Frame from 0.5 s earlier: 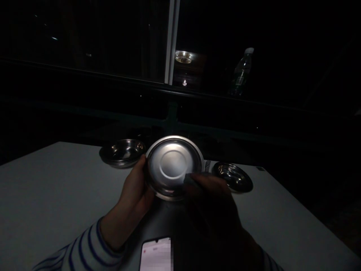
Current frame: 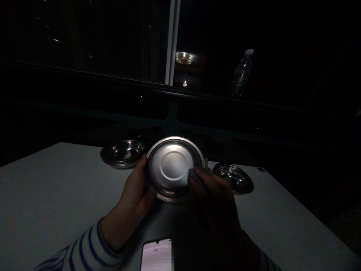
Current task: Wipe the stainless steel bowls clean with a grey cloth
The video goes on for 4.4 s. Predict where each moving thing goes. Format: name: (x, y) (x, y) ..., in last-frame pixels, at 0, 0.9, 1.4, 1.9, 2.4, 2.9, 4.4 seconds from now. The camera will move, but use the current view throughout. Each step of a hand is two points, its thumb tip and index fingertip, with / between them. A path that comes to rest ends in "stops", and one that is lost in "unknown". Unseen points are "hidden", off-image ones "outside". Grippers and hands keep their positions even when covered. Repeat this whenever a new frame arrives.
stainless steel bowl: (175, 169) (178, 173) (179, 177) (179, 182) (180, 187) stops
grey cloth: (196, 175) (200, 173) (201, 172) (199, 175) (192, 172) (189, 177) (193, 176)
left hand: (153, 158)/(159, 155) (154, 156)/(161, 157) (158, 156)/(164, 159) (165, 157)/(167, 167) (172, 161)/(174, 173) (171, 162)/(173, 175) (168, 162)/(170, 174)
right hand: (198, 194)/(192, 178) (203, 192)/(197, 171) (205, 189)/(196, 167) (204, 188)/(194, 169) (191, 194)/(183, 176) (182, 203)/(171, 190) (193, 200)/(184, 187)

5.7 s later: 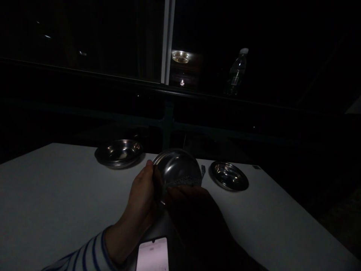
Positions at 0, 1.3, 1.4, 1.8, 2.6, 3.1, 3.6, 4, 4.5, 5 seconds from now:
stainless steel bowl: (177, 178) (171, 171) (170, 171) (169, 172) (168, 170) (168, 169) (170, 170) (171, 174) (172, 176) (173, 178)
left hand: (155, 160)/(162, 166) (145, 158)/(154, 158) (145, 158)/(154, 159) (146, 157)/(154, 160) (144, 157)/(153, 158) (143, 156)/(153, 157) (146, 158)/(155, 158) (149, 160)/(156, 161) (150, 161)/(159, 163) (152, 162)/(159, 164)
right hand: (175, 209)/(166, 196) (176, 210)/(166, 198) (177, 209)/(168, 196) (179, 205)/(170, 198) (180, 204)/(171, 195) (179, 208)/(168, 198) (182, 209)/(174, 191) (183, 203)/(175, 191) (188, 205)/(176, 192) (186, 203)/(177, 190)

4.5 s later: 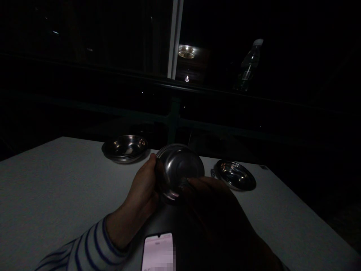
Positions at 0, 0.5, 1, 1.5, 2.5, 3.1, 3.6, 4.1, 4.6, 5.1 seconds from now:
right hand: (196, 203)/(185, 189) (195, 201)/(185, 187) (194, 201)/(184, 191) (197, 199)/(186, 192) (193, 195)/(185, 190) stops

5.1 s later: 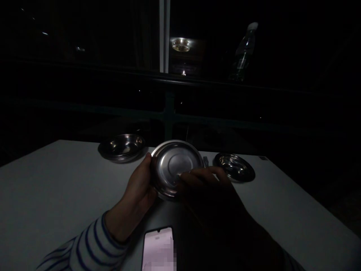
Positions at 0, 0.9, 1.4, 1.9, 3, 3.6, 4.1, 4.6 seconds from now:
stainless steel bowl: (178, 170) (179, 171) (177, 170) (176, 170) hidden (176, 169) (173, 166) (171, 160)
grey cloth: (183, 175) (187, 176) (187, 176) (185, 175) (180, 170) (182, 172) (178, 174) (185, 168)
right hand: (187, 191)/(180, 186) (191, 191)/(183, 186) (189, 192)/(184, 191) (191, 189)/(185, 189) (187, 195)/(174, 180) (178, 195)/(167, 185) (175, 198)/(163, 187) (189, 189)/(179, 176)

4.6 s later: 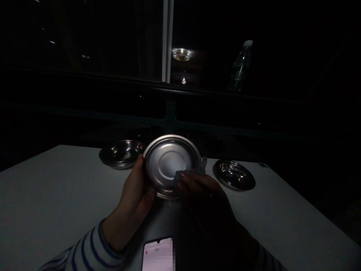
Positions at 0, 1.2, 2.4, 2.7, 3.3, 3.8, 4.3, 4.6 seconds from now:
stainless steel bowl: (172, 166) (183, 184) (179, 182) (179, 183) (176, 177) (174, 171) (171, 168) (171, 169)
grey cloth: (186, 175) (181, 176) (191, 173) (187, 176) (182, 180) (181, 183) (193, 174) (192, 175)
left hand: (149, 157)/(157, 153) (166, 161)/(171, 169) (161, 160)/(168, 167) (160, 161)/(167, 166) (155, 159)/(162, 163) (151, 155)/(158, 158) (148, 154)/(156, 154) (148, 154)/(158, 155)
right hand: (190, 197)/(181, 184) (187, 200)/(178, 182) (190, 195)/(182, 178) (185, 199)/(179, 181) (185, 204)/(175, 187) (190, 204)/(178, 188) (192, 197)/(183, 181) (192, 198)/(183, 183)

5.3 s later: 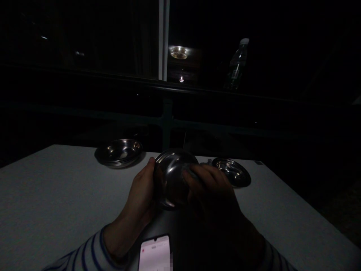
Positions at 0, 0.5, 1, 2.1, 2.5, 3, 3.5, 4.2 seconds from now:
stainless steel bowl: (176, 179) (176, 179) (175, 178) (177, 178) (167, 170) (174, 182) (175, 179) hidden
grey cloth: (188, 172) (181, 175) (188, 171) (182, 173) (197, 174) (183, 171) (172, 181) (176, 172)
left hand: (159, 160)/(166, 164) (159, 160)/(164, 164) (156, 158)/(164, 163) (158, 160)/(165, 164) (149, 159)/(155, 156) (160, 167)/(167, 169) (158, 164)/(165, 164) unknown
right hand: (189, 192)/(182, 176) (184, 196)/(178, 178) (189, 189)/(182, 173) (185, 198)/(176, 176) (200, 177)/(194, 158) (181, 188)/(181, 166) (173, 197)/(169, 177) (175, 194)/(171, 176)

